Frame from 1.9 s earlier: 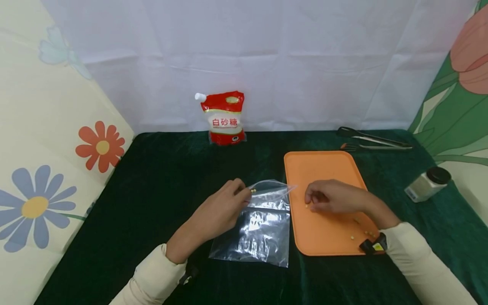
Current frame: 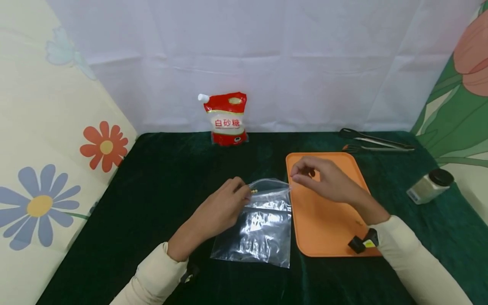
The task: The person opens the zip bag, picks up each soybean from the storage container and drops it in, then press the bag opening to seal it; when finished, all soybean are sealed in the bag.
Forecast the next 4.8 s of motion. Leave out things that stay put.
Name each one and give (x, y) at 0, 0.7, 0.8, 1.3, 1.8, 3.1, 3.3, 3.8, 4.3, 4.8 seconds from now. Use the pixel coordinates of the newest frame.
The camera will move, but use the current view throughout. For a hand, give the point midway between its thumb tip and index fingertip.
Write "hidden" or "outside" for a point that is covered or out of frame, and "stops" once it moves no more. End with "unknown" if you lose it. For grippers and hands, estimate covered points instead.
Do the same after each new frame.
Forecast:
small yellow soybean: hidden hidden hidden hidden hidden (357, 220) (351, 214) (336, 199) (293, 168) (272, 171)
left hand: (235, 201) (230, 193) (230, 192) (229, 188) stops
right hand: (278, 177) (270, 158) (270, 158) (263, 163) (259, 166) (337, 213) (339, 216) (320, 198) (280, 169) (259, 171)

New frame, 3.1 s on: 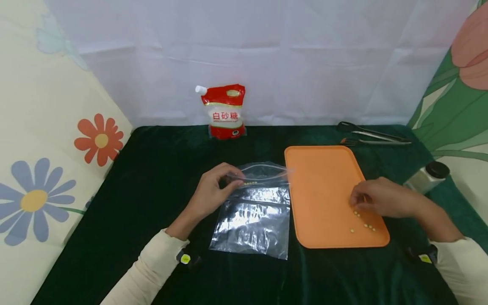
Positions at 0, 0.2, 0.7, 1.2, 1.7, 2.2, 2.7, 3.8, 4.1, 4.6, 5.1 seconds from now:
small yellow soybean: (355, 212) (350, 206) (335, 192) (292, 161) (271, 164) hidden hidden hidden hidden hidden hidden
small yellow soybean: (358, 215) (358, 215) (358, 215) (358, 215) (358, 215) (358, 215) (358, 215) (341, 187) (336, 179) (284, 164) hidden
right hand: (336, 205) (337, 209) (319, 191) (279, 162) (258, 164) (285, 161) (331, 192) (340, 204) (321, 179) (271, 165) (270, 161)

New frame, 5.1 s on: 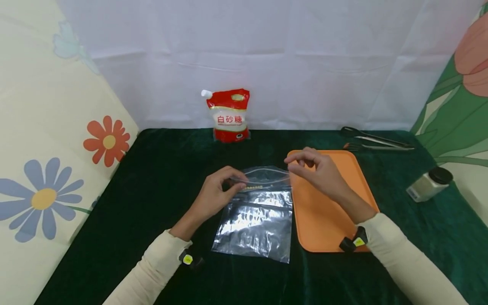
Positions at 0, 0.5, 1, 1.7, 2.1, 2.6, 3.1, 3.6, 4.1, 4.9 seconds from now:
small yellow soybean: (354, 235) (354, 235) (355, 234) (347, 220) (312, 188) (278, 171) hidden hidden hidden hidden
right hand: (273, 165) (307, 179) (338, 229) (330, 216) (297, 186) (265, 170) (280, 169) (325, 208) (349, 226) (345, 221)

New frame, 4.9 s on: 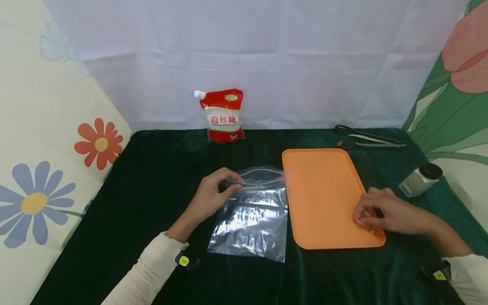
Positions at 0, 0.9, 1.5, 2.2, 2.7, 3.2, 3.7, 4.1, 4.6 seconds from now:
small yellow soybean: (365, 224) (365, 224) (365, 224) (365, 224) (366, 213) (351, 206) (334, 197) (294, 175) hidden
right hand: (339, 218) (264, 172) (293, 173) (343, 208) (346, 210) (348, 211) (316, 194) (279, 174) (259, 170)

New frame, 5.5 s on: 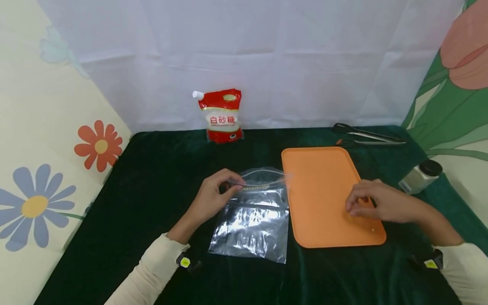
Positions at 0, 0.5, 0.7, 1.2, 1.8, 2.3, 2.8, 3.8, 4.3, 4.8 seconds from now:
small yellow soybean: (373, 230) hidden hidden hidden hidden (334, 194) (281, 171) hidden hidden hidden
left hand: (227, 186) (227, 185) (227, 185) (227, 185) (227, 185) (227, 185) (227, 186) (219, 170) stops
right hand: (331, 209) (352, 224) (353, 225) (350, 224) (348, 223) (318, 193) (269, 172) (266, 172) (262, 171) (221, 174)

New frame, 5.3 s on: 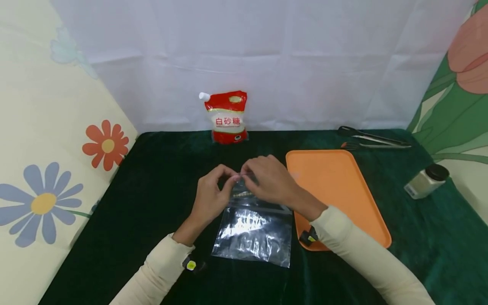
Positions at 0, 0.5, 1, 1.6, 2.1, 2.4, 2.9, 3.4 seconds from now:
right hand: (228, 175) (249, 176) (256, 177) (255, 178) (255, 179) (255, 179) (247, 177) (246, 179)

